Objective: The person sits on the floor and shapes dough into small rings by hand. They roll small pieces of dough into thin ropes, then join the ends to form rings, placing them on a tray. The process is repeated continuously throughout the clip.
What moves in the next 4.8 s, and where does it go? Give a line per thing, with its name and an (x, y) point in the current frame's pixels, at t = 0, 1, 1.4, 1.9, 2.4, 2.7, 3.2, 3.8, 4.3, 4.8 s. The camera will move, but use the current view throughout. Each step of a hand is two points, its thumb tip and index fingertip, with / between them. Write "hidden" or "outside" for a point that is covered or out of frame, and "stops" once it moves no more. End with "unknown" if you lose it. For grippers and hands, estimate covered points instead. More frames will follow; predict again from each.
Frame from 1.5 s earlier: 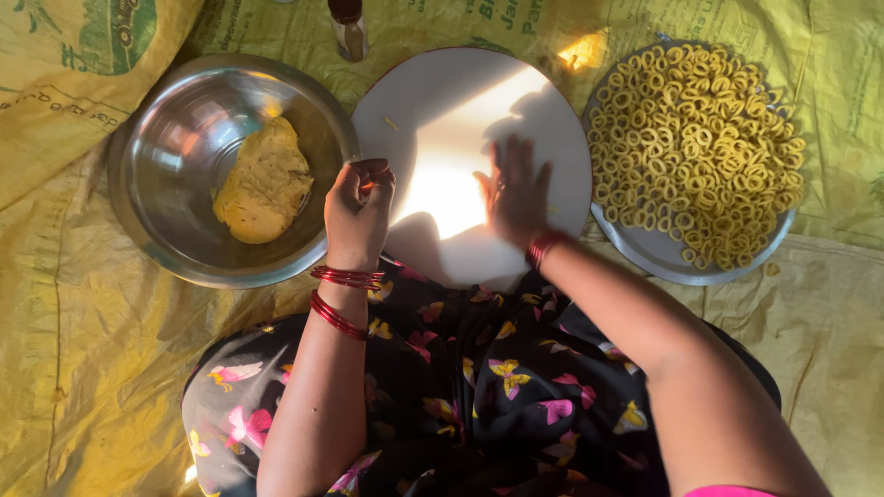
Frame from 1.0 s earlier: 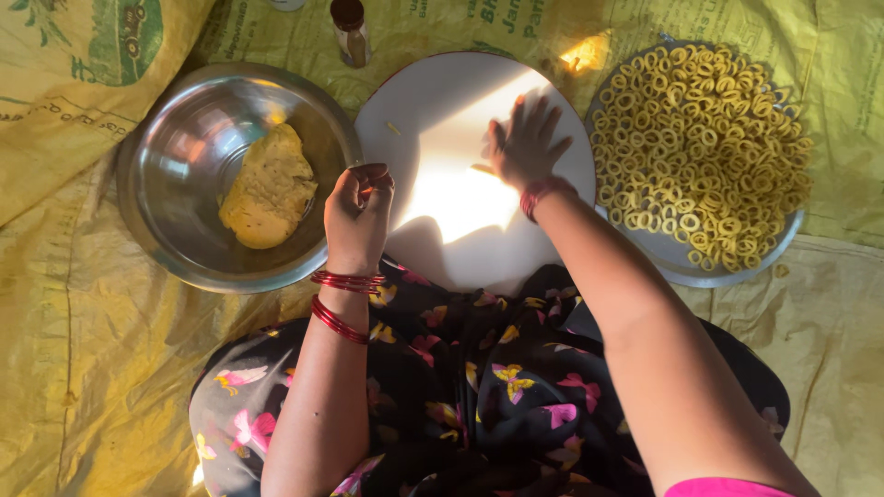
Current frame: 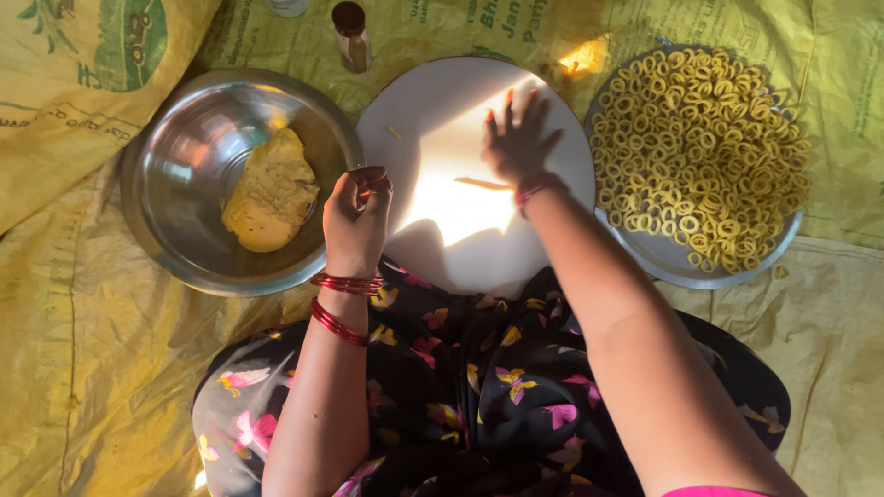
thin yellow dough piece: (489, 184) (485, 181) (485, 224) (478, 184) (498, 217) (501, 180) (507, 225) (518, 195) (508, 219) (508, 219)
left hand: (382, 182)/(381, 172) (385, 181)/(384, 173) (387, 182)/(387, 174) (388, 181)/(387, 173) (388, 183)/(388, 175) (387, 182)/(387, 174) (391, 183)/(391, 175) (393, 190)/(393, 178) (420, 212)/(415, 209) (459, 241)/(441, 243)
right hand: (487, 120)/(514, 91) (492, 141)/(515, 103) (489, 238)/(509, 195) (481, 144)/(505, 107) (471, 201)/(497, 159) (463, 143)/(490, 107) (466, 247)/(482, 201) (446, 181)/(465, 139) outside outside

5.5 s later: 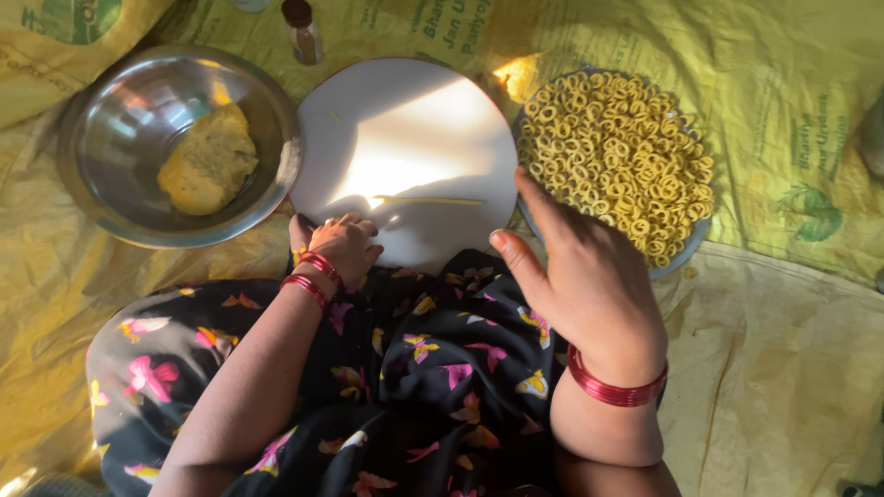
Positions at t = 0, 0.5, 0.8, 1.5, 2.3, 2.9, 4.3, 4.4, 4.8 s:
thin yellow dough piece: (428, 200) (428, 200) (428, 200) (428, 200) (424, 181) (428, 164) (423, 177) (421, 194) (427, 161)
left hand: (380, 249)/(373, 232) (413, 260)/(400, 236) (454, 338)/(430, 339) (470, 355)/(457, 355) (414, 282)/(409, 280) (322, 164)/(320, 164) (309, 152)/(306, 150) (312, 154)/(309, 152) (304, 148)/(301, 146)
right hand: (497, 236)/(523, 173) (528, 201)/(548, 151) (511, 175)/(544, 152) (437, 233)/(475, 202) (433, 157)/(447, 117) (434, 108)/(463, 78) (408, 213)/(416, 169) (407, 233)/(416, 187) (381, 118)/(405, 81)

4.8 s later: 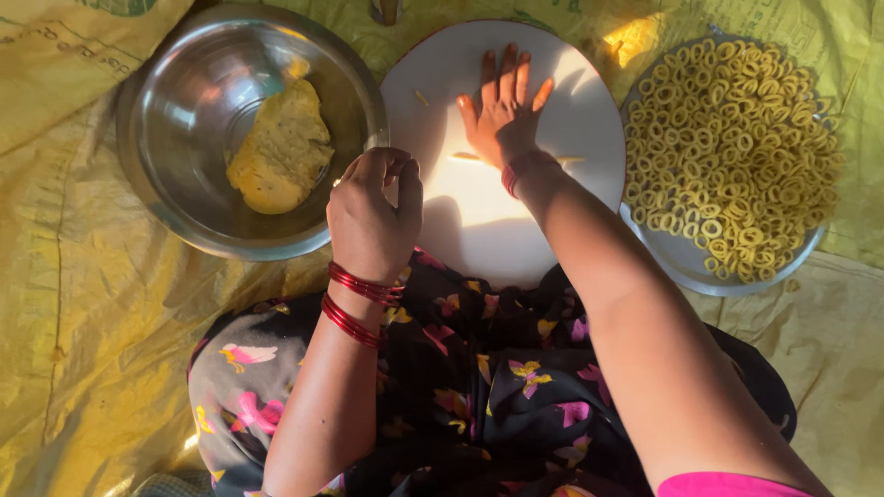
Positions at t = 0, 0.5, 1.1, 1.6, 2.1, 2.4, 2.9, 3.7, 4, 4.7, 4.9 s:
thin yellow dough piece: (517, 159) (522, 193) (530, 190) (522, 187) (518, 148) (523, 197) (508, 198) (516, 231) (495, 252) (494, 245) (503, 254)
short yellow dough strand: hidden hidden hidden hidden hidden hidden hidden hidden (540, 241) (583, 217) (583, 217)
left hand: (409, 167)/(405, 164) (412, 167)/(411, 165) (415, 171)/(413, 170) (414, 168)/(413, 165) (414, 162)/(411, 157) (416, 168)/(412, 160) (462, 210)/(458, 199) (500, 211)/(496, 214) (480, 202)/(486, 204) (445, 212)/(451, 211) (460, 227)/(470, 225)
right hand: (462, 101)/(492, 56) (469, 186)/(476, 136) (459, 199)/(464, 152) (463, 193)/(470, 141) (436, 117)/(459, 72) (479, 171)/(505, 117) (609, 244)/(631, 207) (512, 232)/(507, 208) (535, 207)/(529, 189) (515, 239)/(510, 229) (517, 236)/(515, 215)

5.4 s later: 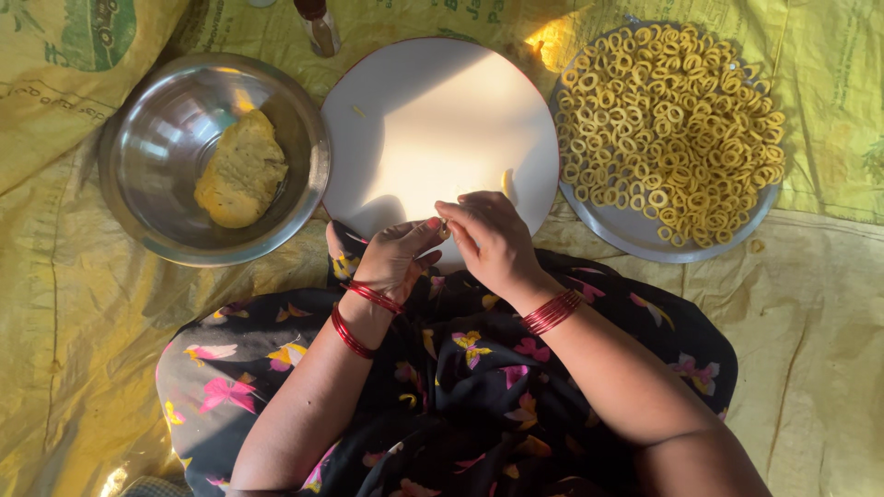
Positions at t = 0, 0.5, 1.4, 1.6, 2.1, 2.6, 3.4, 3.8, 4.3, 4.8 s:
thin yellow dough piece: (443, 225) (443, 220) (457, 224) (457, 225) (462, 236) hidden hidden hidden hidden hidden
short yellow dough strand: (507, 184) (507, 184) (507, 184) (507, 184) (507, 184) (507, 184) (483, 229) (473, 201) (471, 213) (483, 165)
left hand: (428, 221)/(439, 225) (421, 218)/(433, 215) (439, 223)/(453, 225) (435, 219)/(455, 224) (426, 215)/(438, 218) (430, 215)/(439, 217) (451, 224)/(452, 216) (424, 196)/(418, 184) (310, 184)/(292, 156) (306, 179)/(292, 155)
right hand: (451, 220)/(439, 202) (474, 220)/(472, 180) (468, 223)/(458, 209) (473, 222)/(462, 208) (465, 235)/(458, 220) (723, 141)/(723, 126) (489, 229)/(480, 225) (501, 206)/(496, 190) (480, 213)/(505, 172) (483, 121)/(516, 83)

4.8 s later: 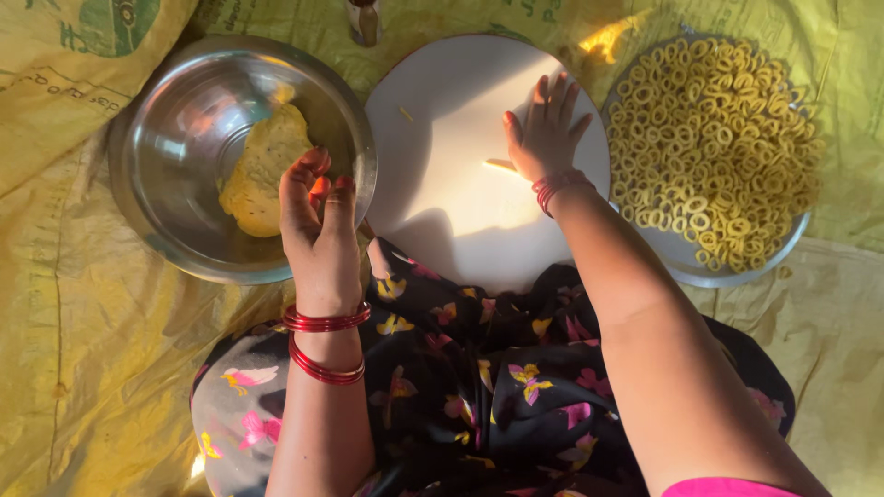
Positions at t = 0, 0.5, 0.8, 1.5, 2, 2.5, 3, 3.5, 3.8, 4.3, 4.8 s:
short yellow dough strand: (507, 166) (500, 214) (508, 209) (527, 199) (501, 201) (509, 153) (499, 206) (498, 178) (502, 182) (492, 212) (503, 166)
left hand: (342, 185)/(325, 155) (333, 171)/(317, 145) (347, 171)/(329, 144) (354, 170)/(335, 142) (347, 171)/(329, 145) (352, 172)/(332, 145) (342, 169)/(324, 145) stops
right hand: (508, 118)/(546, 80) (522, 178)/(547, 139) (457, 245)/(479, 198) (446, 203)/(459, 154) (464, 209)/(483, 160) (472, 114)/(502, 71) (570, 116)/(608, 81) (492, 145)/(519, 100) (485, 162)/(502, 112) (490, 183)/(517, 138) (479, 123)/(505, 81)

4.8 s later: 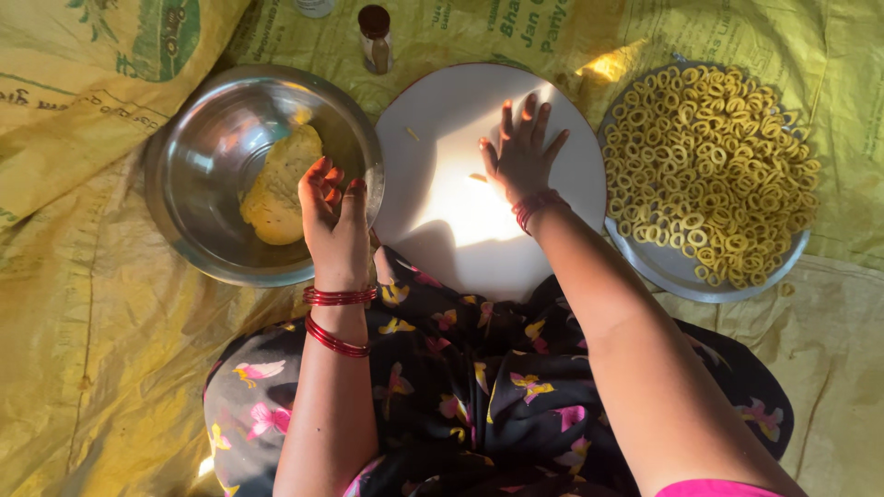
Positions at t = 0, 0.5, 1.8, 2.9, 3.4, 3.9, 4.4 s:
short yellow dough strand: (506, 184) (496, 240) (496, 215) (494, 213) (496, 188) (491, 233) (502, 244)
left hand: (357, 182)/(331, 157) (358, 175)/(331, 149) (360, 183)/(340, 163) (373, 184)/(351, 162) (376, 186)/(355, 164) (399, 196)/(380, 176) (488, 244)/(490, 229)
right hand: (483, 143)/(508, 104) (449, 250)/(466, 205) (556, 150)/(579, 115) (490, 223)/(497, 179) (473, 174)/(498, 134) (518, 217)/(554, 165) (595, 207)/(616, 174)

